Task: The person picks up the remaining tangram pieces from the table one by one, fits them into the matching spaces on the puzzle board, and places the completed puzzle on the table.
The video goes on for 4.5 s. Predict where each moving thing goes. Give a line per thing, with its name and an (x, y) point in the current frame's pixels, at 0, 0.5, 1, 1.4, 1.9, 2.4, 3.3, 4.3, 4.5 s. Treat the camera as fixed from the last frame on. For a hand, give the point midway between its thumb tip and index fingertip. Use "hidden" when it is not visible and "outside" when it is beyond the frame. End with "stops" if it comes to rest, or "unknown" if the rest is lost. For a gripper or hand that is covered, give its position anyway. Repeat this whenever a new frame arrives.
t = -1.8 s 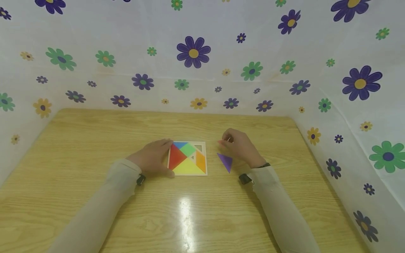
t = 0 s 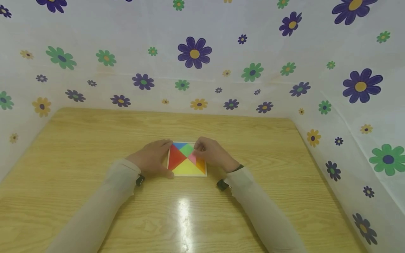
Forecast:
purple triangle tangram piece: (227, 164) (227, 164) (227, 164) (227, 164) (227, 164) (225, 162) (226, 159) (227, 159) (226, 153)
right hand: (195, 151) (196, 153) (195, 151) (211, 142) (225, 155) (227, 162) (229, 160) (229, 155) (227, 149)

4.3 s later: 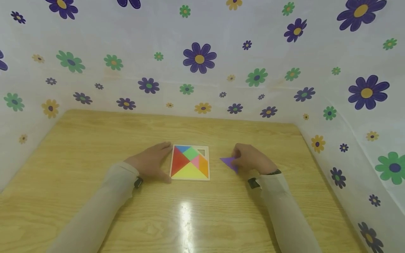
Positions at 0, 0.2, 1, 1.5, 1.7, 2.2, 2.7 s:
purple triangle tangram piece: (230, 163) (229, 157) (204, 149) stops
right hand: (233, 159) (231, 153) (206, 145) (204, 146) (205, 146) stops

